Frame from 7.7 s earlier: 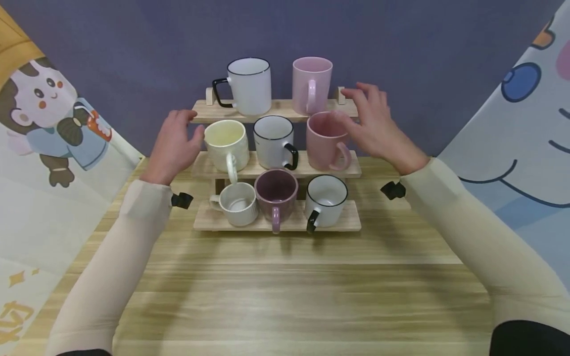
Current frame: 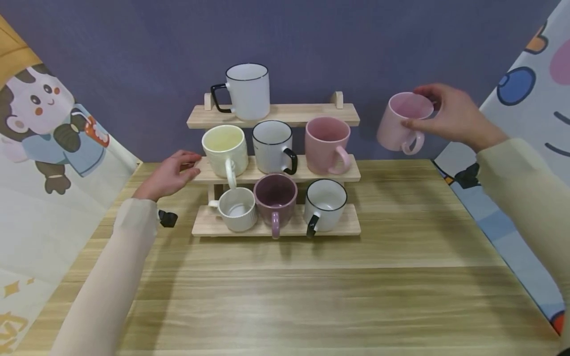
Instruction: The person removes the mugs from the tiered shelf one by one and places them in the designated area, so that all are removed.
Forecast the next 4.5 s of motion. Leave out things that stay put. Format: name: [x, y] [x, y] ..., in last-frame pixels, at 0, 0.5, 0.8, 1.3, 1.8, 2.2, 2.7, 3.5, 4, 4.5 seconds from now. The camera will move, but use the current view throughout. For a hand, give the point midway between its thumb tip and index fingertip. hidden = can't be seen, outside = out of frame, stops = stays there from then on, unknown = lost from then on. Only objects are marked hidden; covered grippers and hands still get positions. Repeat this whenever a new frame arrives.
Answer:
light pink mug: [403, 123] [399, 126] [397, 129] [392, 132] [386, 132] [383, 136] [380, 138] [378, 146] [375, 152] [373, 158]
right hand: [416, 104] [409, 110] [407, 111] [403, 114] [394, 114] [391, 118] [387, 122] [384, 132] [381, 139] [379, 147]

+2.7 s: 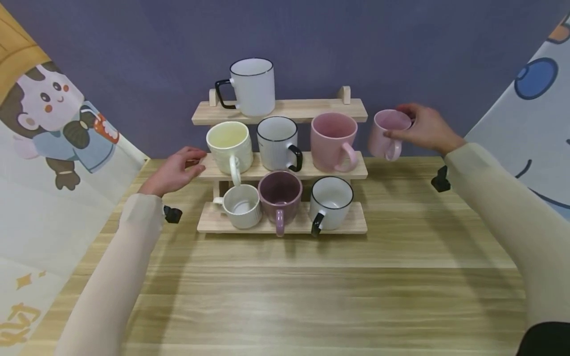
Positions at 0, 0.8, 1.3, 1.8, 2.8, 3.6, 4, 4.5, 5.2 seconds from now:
light pink mug: [388, 134] [386, 142] [384, 149] [381, 155] [378, 161] stops
right hand: [396, 118] [393, 128] [390, 136] [387, 144] [383, 150] [386, 143] [387, 134] [382, 143] [366, 163]

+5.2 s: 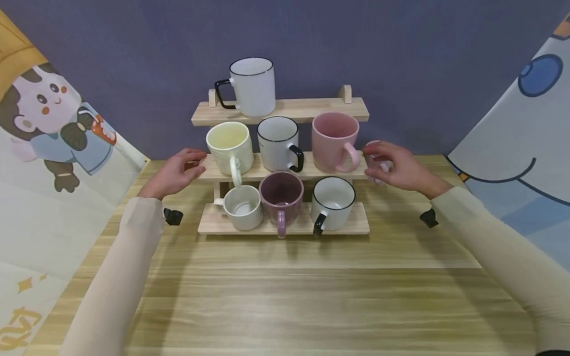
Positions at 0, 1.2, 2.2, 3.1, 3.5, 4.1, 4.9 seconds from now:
left hand: [204, 162] [203, 159] [201, 115] [210, 90] [218, 84] [225, 80] [242, 69]

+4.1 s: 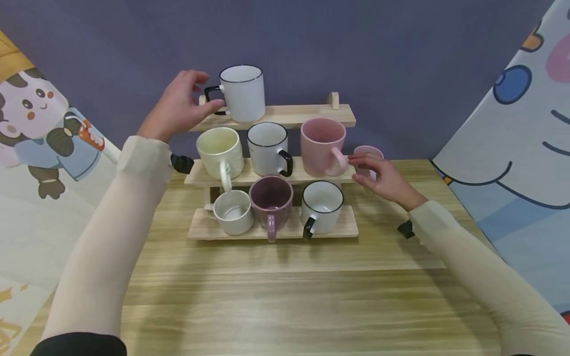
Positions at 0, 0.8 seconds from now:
left hand: [215, 86] [232, 75]

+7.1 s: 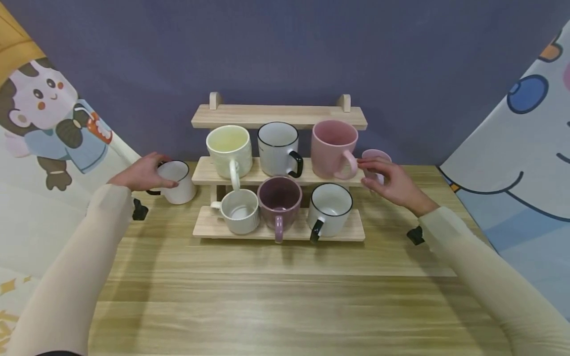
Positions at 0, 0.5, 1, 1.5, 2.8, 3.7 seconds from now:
left hand: [175, 173] [177, 172] [174, 163] [174, 158] [202, 171] unknown

